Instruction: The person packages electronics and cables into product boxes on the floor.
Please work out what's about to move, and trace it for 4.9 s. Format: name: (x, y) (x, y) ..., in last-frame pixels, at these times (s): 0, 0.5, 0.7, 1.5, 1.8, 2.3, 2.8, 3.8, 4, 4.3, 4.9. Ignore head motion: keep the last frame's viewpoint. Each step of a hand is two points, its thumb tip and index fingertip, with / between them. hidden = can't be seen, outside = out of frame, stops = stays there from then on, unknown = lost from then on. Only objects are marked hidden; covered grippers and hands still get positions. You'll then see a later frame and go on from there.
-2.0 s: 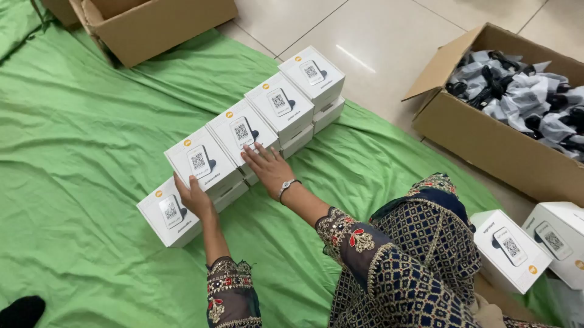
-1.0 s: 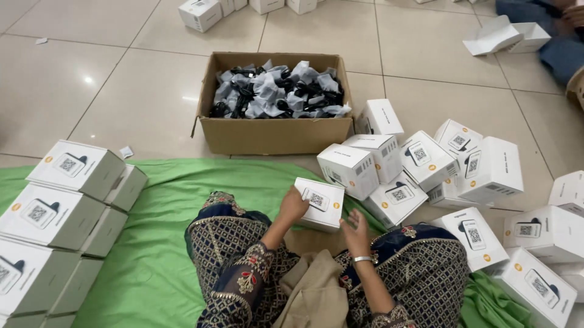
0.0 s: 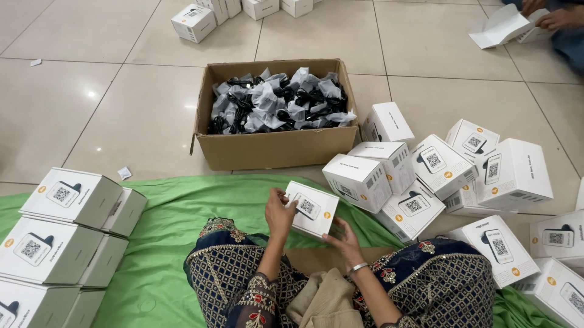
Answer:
white product box with QR code: (310, 210) (311, 204) (313, 204) (315, 201) (321, 201) (324, 203) (318, 215) stops
left hand: (295, 200)/(283, 193) (288, 197)/(292, 211) (303, 210)/(299, 214) (296, 196)/(290, 211) (292, 196)/(309, 202) (334, 223)/(325, 215) (338, 228)/(320, 222) (340, 237)/(319, 232) (312, 216)/(306, 212) (293, 204)/(284, 197) (295, 201)/(292, 200)
right hand: (326, 233)/(337, 218) (332, 210)/(337, 189) (336, 204)/(337, 185) (298, 240)/(316, 197) (314, 227)/(329, 199) (363, 205)/(355, 207) (362, 205)/(357, 203) (323, 216)/(316, 199) (321, 228)/(318, 198) (318, 228)/(313, 198) (328, 239)/(315, 236)

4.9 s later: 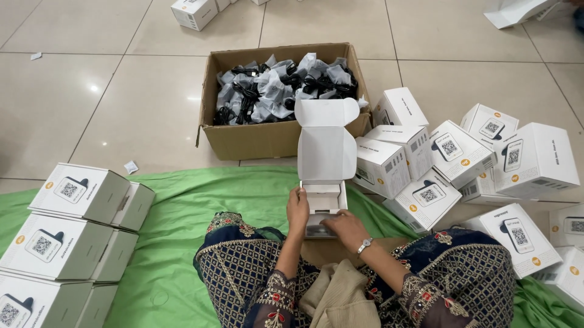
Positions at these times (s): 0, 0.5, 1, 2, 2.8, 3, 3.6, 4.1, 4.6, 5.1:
plastic-wrapped power adapter: hidden hidden hidden hidden hidden hidden (286, 139) (338, 194) (325, 190) (320, 208)
left hand: (302, 189)/(299, 188) (283, 156)/(270, 151) (245, 149)/(244, 144) (268, 144)/(285, 152) (255, 144)/(271, 147) (254, 143)/(272, 145) (255, 140)/(259, 133) (334, 206)/(338, 196) (327, 191)/(324, 174) (311, 196)/(305, 192)
right hand: (336, 226)/(323, 224) (314, 209)/(309, 202) (237, 122)/(237, 115) (334, 201)/(333, 196) (262, 132)/(265, 125) (256, 124)/(279, 126) (287, 139)/(289, 132) (355, 181)/(349, 176) (338, 198)/(332, 173) (329, 219)/(325, 199)

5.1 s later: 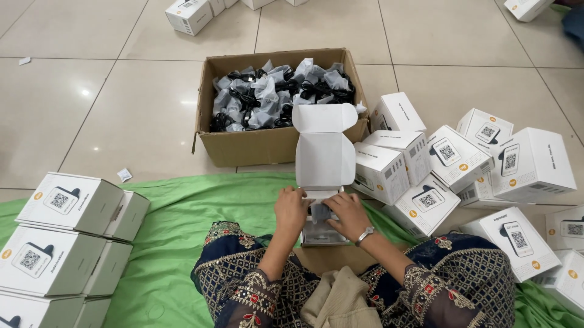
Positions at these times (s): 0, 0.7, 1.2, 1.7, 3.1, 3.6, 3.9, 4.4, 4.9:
left hand: (310, 200)/(304, 196) (302, 218)/(305, 208) (302, 210)/(305, 205) (304, 207)/(306, 205) (307, 202)/(297, 200) (304, 195)/(296, 200) (295, 170)/(295, 166) (280, 168)/(306, 164) (312, 186)/(303, 176)
right hand: (328, 223)/(324, 202) (327, 222)/(322, 201) (326, 217)/(325, 203) (321, 230)/(324, 208) (331, 221)/(326, 192) (329, 215)/(328, 191) (330, 215)/(327, 191) (331, 229)/(337, 213) (359, 225)/(355, 215)

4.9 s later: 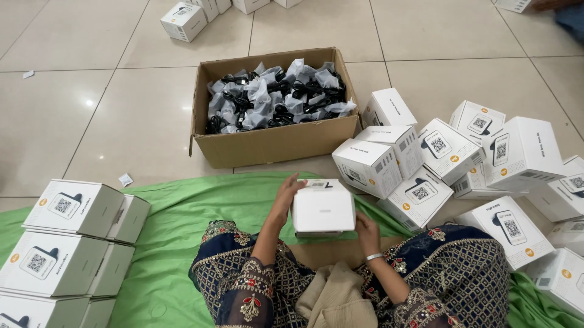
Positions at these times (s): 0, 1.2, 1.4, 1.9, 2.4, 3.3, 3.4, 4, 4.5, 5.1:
white product box with QR code: (323, 209) (330, 207) (334, 207) (334, 201) (334, 199) (330, 208) (327, 209) (91, 277) outside outside
left hand: (305, 182)/(298, 173) (307, 193)/(309, 192) (302, 184)/(307, 187) (306, 177)/(304, 174) (307, 178)/(311, 172) (321, 202)/(298, 192) (309, 198)/(294, 192) (111, 292)/(87, 271) outside outside
right hand: (355, 220)/(351, 210) (354, 195)/(337, 194) (361, 180)/(348, 181) (351, 173)/(340, 167) (350, 173)/(336, 169) (337, 218)/(347, 184) (333, 224)/(342, 185) (173, 271)/(141, 235) outside outside

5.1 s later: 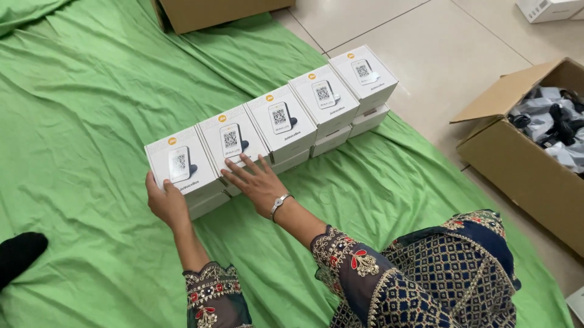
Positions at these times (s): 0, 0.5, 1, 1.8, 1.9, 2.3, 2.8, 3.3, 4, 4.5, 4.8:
white product box with QR code: (182, 168) (200, 162) hidden hidden hidden hidden hidden hidden hidden hidden hidden
white product box with QR code: outside outside outside (560, 278) (535, 283) (522, 284) (484, 265) (488, 256) (528, 273) (540, 276) (527, 273)
left hand: (165, 182)/(149, 172) (333, 144)/(336, 122) (537, 260)/(559, 253) (525, 266)/(524, 247) (531, 264)/(517, 237) (550, 260)/(521, 251) (499, 258)/(476, 243) (478, 223)/(470, 207) (522, 246)/(516, 242) (554, 235)/(550, 249) (504, 252)/(504, 234)
right hand: (258, 191)/(222, 168) (354, 198)/(356, 159) (548, 297)/(568, 283) (570, 294)/outside outside outside/(573, 308) (525, 285)/(535, 279) (494, 269)/(551, 276) (500, 279)/outside (543, 297)/outside outside

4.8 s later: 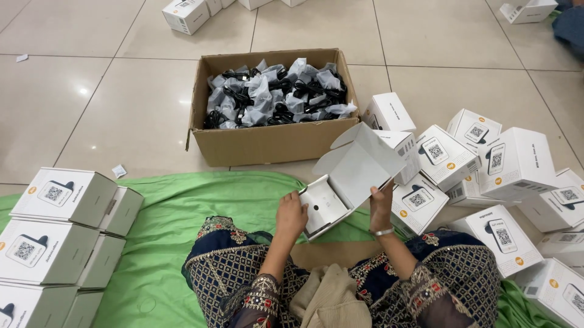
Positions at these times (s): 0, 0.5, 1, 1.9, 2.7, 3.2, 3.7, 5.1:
white product box with QR code: (330, 200) (317, 206) stops
left hand: (306, 204)/(296, 194) (305, 220)/(293, 213) (312, 217)/(295, 214) (303, 193)/(291, 204) (299, 201)/(290, 204) (270, 172)/(265, 162) (248, 162)/(247, 155) (250, 160)/(249, 152)
right hand: (372, 188)/(379, 168) (338, 151)/(349, 134) (325, 220)/(316, 185) (327, 224)/(323, 216) (313, 236)/(322, 232) (264, 156)/(264, 155) (233, 129)/(239, 115) (221, 127)/(233, 118)

